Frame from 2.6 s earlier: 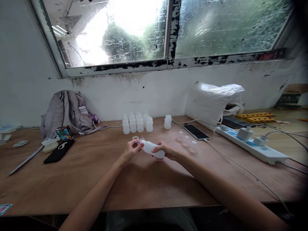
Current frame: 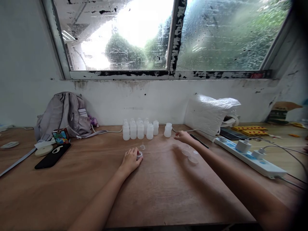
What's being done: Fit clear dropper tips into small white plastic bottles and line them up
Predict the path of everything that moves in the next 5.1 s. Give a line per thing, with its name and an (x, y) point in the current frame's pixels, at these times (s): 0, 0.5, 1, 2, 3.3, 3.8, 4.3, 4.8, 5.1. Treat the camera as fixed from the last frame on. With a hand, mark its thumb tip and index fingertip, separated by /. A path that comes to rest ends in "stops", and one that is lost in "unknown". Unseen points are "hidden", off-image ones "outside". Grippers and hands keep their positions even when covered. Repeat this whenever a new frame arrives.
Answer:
white plastic bottle: (155, 128) (155, 128) (156, 128) (152, 160) (161, 127) (154, 126) stops
white plastic bottle: (150, 132) (150, 132) (150, 132) (150, 132) (150, 132) (150, 132) (150, 130) (141, 149) (145, 153)
clear dome cap: (176, 137) (157, 117) (157, 121) (166, 155) (165, 120) (155, 119) stops
left hand: (142, 157)/(139, 155) (142, 156)/(140, 154) (142, 156)/(140, 150) (151, 168)/(148, 158) (151, 164)/(151, 150) (150, 163)/(149, 151) (150, 160)/(151, 149) (146, 150)/(142, 145) (150, 153)/(143, 144)
right hand: (174, 138)/(175, 137) (156, 115)/(156, 113) (155, 125)/(156, 117) (163, 143)/(163, 154) (157, 130)/(161, 128) (154, 133)/(157, 128) (146, 135)/(150, 132) (144, 161)/(143, 152) (175, 146)/(174, 141)

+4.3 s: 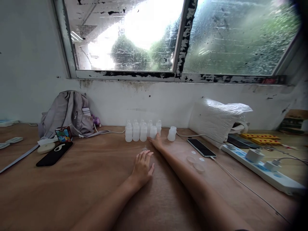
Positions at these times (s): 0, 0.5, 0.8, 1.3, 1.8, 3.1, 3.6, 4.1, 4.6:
white plastic bottle: (153, 133) (145, 153) (148, 158) (153, 160) (153, 163) (151, 133) stops
clear dome cap: (192, 157) (192, 157) (192, 157) (170, 150) (167, 159) (152, 125) stops
white plastic collar ring: hidden hidden hidden hidden hidden (142, 157) (141, 156) (142, 150) (139, 150)
left hand: (153, 165)/(155, 154) (150, 155)/(146, 149) (154, 158)/(146, 148) (156, 166)/(153, 153) (157, 168)/(154, 159) (144, 160)/(142, 150) (143, 159)/(140, 154) (142, 153)/(142, 149) (140, 151)/(139, 148)
right hand: (150, 138)/(153, 135) (147, 166)/(146, 156) (180, 151)/(179, 146) (174, 150)/(170, 145) (168, 161)/(162, 154) (150, 137)/(153, 134) (145, 152)/(145, 148) (143, 153)/(141, 150) (142, 153)/(142, 148)

